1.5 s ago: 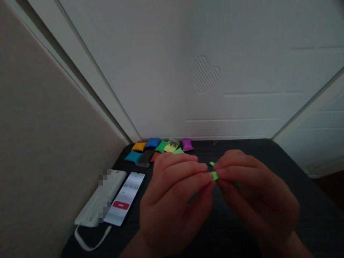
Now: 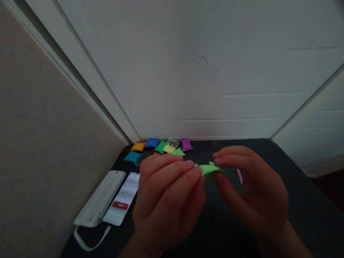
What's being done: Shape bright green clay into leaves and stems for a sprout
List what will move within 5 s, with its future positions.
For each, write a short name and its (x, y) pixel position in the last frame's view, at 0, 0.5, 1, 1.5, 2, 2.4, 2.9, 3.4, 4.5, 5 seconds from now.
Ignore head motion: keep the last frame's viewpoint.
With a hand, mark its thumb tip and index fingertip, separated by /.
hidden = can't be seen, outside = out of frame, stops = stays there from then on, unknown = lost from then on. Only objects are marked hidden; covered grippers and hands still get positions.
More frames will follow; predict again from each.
green clay leaf pair: (209, 171) (209, 170) (219, 165) (206, 156) (199, 157) (199, 156) (184, 152) (207, 191) (197, 189) (197, 189)
left hand: (195, 177)/(201, 175) (198, 178)/(204, 174) (201, 181)/(191, 150) (204, 170)/(201, 149) (199, 162)/(200, 155) (200, 162)/(203, 156) (186, 158)/(188, 153) (201, 194)/(204, 193) (195, 166)/(199, 165) (194, 163)/(196, 162)
right hand: (218, 180)/(216, 164) (217, 176)/(215, 169) (223, 162)/(224, 161) (210, 161)/(208, 156) (208, 163)/(204, 157) (208, 163)/(205, 158) (222, 154)/(219, 146) (268, 136)/(265, 131) (217, 145)/(213, 145) (209, 167)/(205, 163)

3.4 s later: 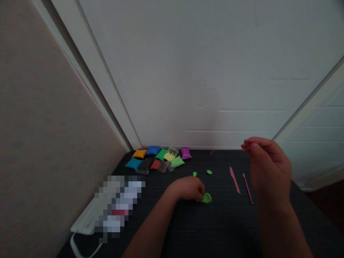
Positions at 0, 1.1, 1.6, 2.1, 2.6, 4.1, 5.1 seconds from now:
green clay leaf pair: (206, 198) (196, 196) (196, 196) (196, 196) (196, 196) (197, 190) (193, 188)
left hand: (201, 200)/(203, 199) (195, 173)/(198, 172) (194, 171)/(196, 170) (198, 176)/(198, 174) (201, 176)/(203, 167) (199, 194)/(198, 189) (194, 184)/(194, 182)
right hand: (254, 145)/(251, 141) (215, 153)/(211, 153) (207, 174)/(204, 171) (205, 176)/(203, 175) (206, 172)/(206, 169) (213, 169)/(213, 167) (217, 167)/(212, 169)

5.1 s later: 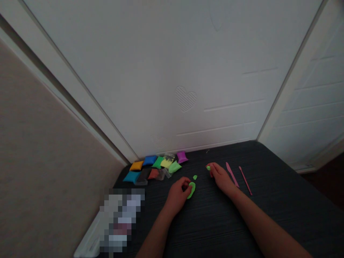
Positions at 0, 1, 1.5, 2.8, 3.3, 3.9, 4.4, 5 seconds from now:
small green clay teardrop: (195, 177) (195, 177) (195, 177) hidden (183, 177) (187, 178) stops
small green clay oval lump: (209, 168) (208, 171) (209, 170) (196, 183) (209, 175) (206, 169) (208, 172) (207, 173)
left hand: (191, 186)/(191, 185) (189, 184)/(189, 182) (186, 182)/(187, 179) (188, 184)/(191, 182) (183, 179)/(184, 174) (186, 178)/(188, 177) (186, 177)/(187, 179) (181, 178)/(183, 174)
right hand: (210, 165)/(207, 168) (208, 167)/(205, 171) (206, 171)/(207, 169) (197, 182)/(198, 184) (208, 171)/(208, 172) (206, 170)/(203, 165) (208, 166)/(206, 168) (204, 171)/(205, 171)

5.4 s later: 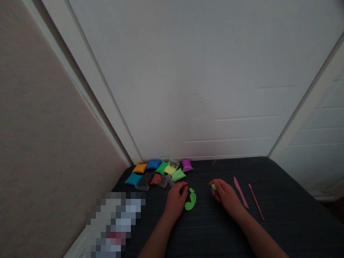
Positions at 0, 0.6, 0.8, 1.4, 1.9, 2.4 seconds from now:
right hand: (214, 181)/(210, 185) (214, 182)/(212, 191) (209, 188)/(211, 192) (209, 188)/(208, 183) (211, 187)/(208, 179) (208, 191)/(214, 190)

